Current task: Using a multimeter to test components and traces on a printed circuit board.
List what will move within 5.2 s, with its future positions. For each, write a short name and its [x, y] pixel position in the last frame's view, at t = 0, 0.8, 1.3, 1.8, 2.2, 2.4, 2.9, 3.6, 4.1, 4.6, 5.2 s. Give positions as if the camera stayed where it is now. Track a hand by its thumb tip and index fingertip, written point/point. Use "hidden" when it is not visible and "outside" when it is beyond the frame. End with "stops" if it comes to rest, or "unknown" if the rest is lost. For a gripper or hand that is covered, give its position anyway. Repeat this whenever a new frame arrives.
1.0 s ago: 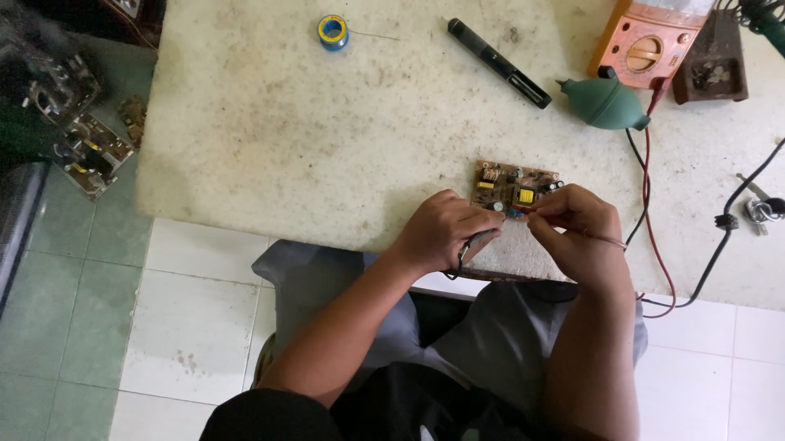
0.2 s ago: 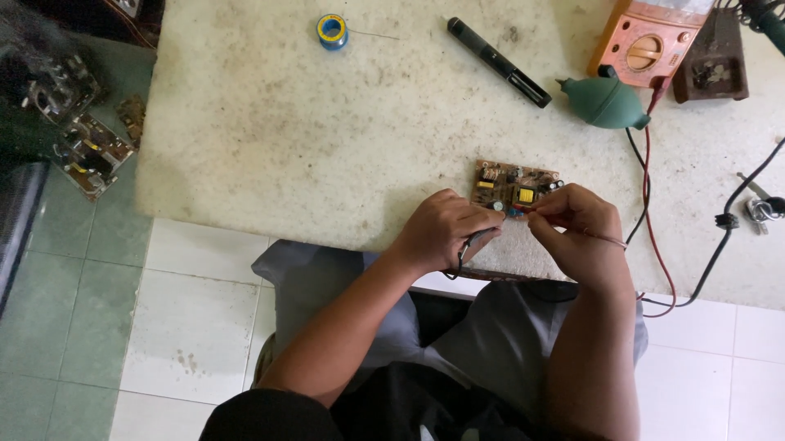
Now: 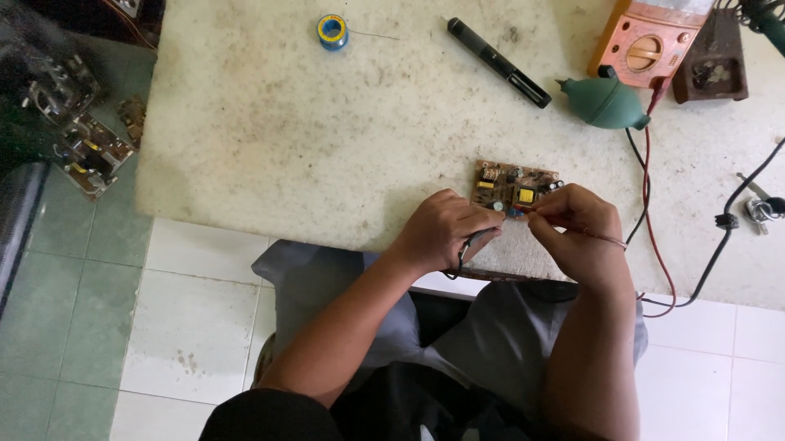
red multimeter probe: [552, 213] [552, 214] [552, 214] [552, 215] [558, 215] [635, 201] [608, 198] [588, 193] [587, 190] stops
right hand: [533, 215]/[543, 212] [532, 215]/[542, 212] [534, 216]/[542, 213] [533, 216]/[542, 213] [535, 218]/[542, 212] [625, 206]/[645, 209] [603, 192]/[618, 196] [582, 185]/[589, 192] [578, 186]/[586, 192] [578, 190]/[586, 195] [578, 188]/[580, 189]

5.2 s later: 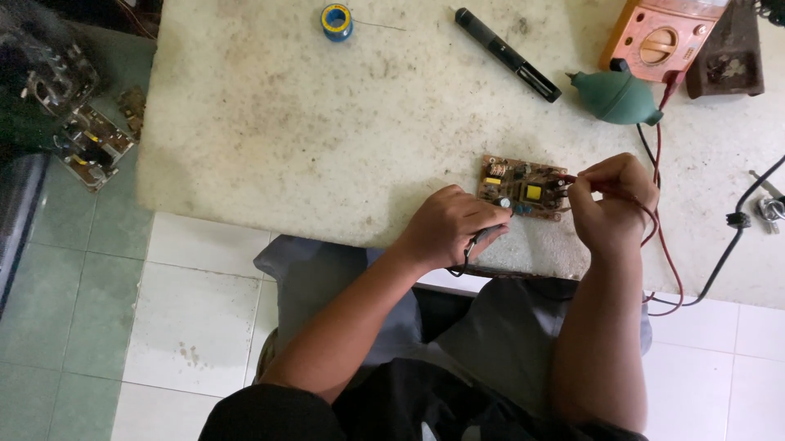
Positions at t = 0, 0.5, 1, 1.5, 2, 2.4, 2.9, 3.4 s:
black multimeter probe: [488, 230] [488, 231] [489, 223] [529, 185] [529, 190] [527, 192] [528, 190] [515, 178]
left hand: [505, 227]/[507, 220] [506, 227]/[508, 221] [512, 218]/[519, 212] [548, 185]/[553, 177] [545, 188]/[550, 180] [548, 188]/[547, 183] [548, 187]/[547, 182] [539, 176]/[536, 173]

